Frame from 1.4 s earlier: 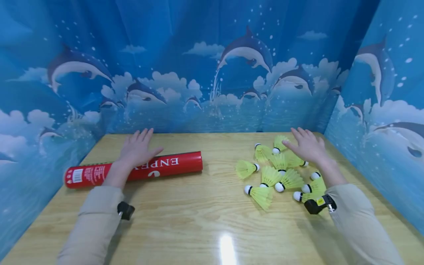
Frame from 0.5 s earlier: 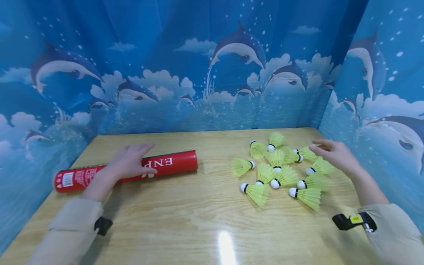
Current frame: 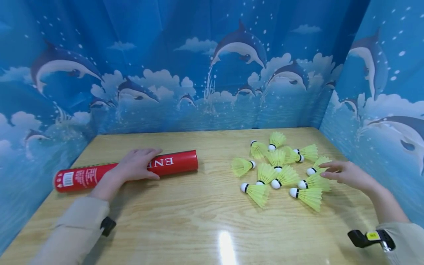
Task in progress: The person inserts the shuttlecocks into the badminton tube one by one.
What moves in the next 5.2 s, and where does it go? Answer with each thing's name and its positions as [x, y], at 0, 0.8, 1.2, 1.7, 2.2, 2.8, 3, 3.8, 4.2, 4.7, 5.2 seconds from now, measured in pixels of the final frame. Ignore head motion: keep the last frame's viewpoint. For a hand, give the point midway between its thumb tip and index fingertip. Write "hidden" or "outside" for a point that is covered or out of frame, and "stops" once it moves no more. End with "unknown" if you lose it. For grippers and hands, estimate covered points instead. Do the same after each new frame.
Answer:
red shuttlecock tube: [127, 171] [127, 172] [129, 169] [137, 165] [144, 165] [151, 165] [154, 164] [156, 166] stops
yellow shuttlecock: [314, 183] [319, 180] [322, 168] [304, 158] [267, 153] [237, 151] [231, 151] [226, 155] [226, 153] hidden hidden
left hand: [159, 164] [163, 166] [163, 163] [167, 161] [173, 162] [179, 162] [181, 162] [183, 163] stops
right hand: [320, 169] [321, 172] [330, 161] [312, 152] [275, 146] [243, 145] [235, 147] [227, 153] [225, 154] [224, 155] [223, 157]

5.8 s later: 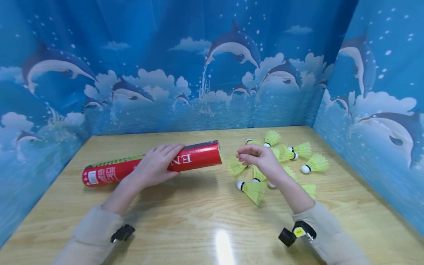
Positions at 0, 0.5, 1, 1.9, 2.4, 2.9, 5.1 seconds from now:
yellow shuttlecock: [308, 191] [308, 191] [308, 191] [301, 194] [313, 185] [299, 165] [225, 152]
right hand: [238, 154] [277, 157] [307, 167] [310, 184] [320, 176] [307, 157] [227, 153]

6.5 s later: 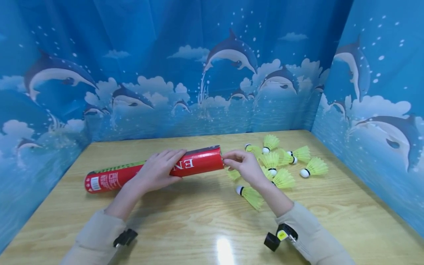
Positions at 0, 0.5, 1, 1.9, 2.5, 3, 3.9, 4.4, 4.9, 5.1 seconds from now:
yellow shuttlecock: [284, 180] [284, 180] [284, 180] [284, 180] [285, 180] [277, 164] [234, 158] [230, 160] [227, 159] hidden
right hand: [223, 159] [242, 157] [272, 157] [289, 171] [292, 174] [288, 161] [239, 155] [231, 159] [228, 160] [226, 161]

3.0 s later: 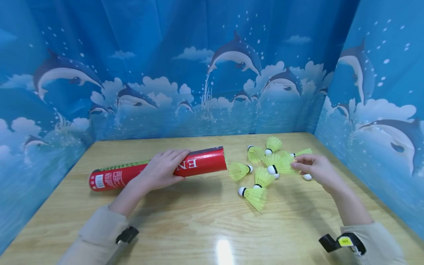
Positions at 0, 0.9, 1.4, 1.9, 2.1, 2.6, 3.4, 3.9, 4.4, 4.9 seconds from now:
yellow shuttlecock: [281, 165] [238, 158] [234, 160] [231, 160] hidden hidden hidden hidden hidden hidden
right hand: [291, 163] [242, 156] [234, 160] [230, 161] [228, 162] [228, 163] [238, 166] [259, 168] [267, 184] [261, 187]

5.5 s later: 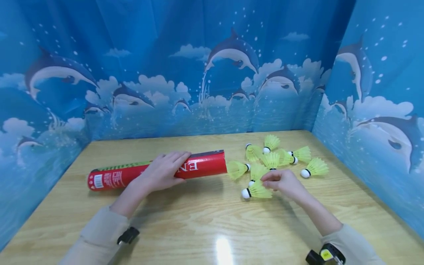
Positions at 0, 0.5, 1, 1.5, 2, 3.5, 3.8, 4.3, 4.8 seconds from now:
yellow shuttlecock: [257, 191] [250, 168] [234, 164] [232, 163] [230, 162] hidden hidden hidden hidden
right hand: [261, 182] [259, 163] [239, 158] [233, 156] [232, 158] [225, 165] [226, 166] [228, 167] [249, 161]

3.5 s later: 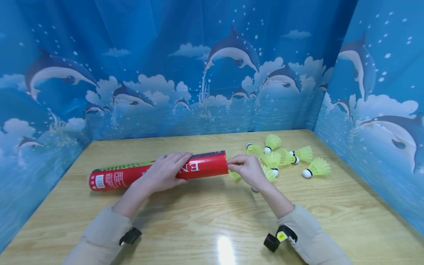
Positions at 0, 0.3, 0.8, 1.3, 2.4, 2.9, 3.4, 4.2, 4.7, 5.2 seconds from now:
yellow shuttlecock: [256, 188] [256, 188] [256, 188] [256, 188] [256, 188] [268, 180] [261, 165] [238, 167] [235, 166] [233, 164]
right hand: [226, 165] [226, 166] [228, 167] [250, 161] [270, 166] [269, 173] [266, 159] [245, 156] [239, 159] [235, 160]

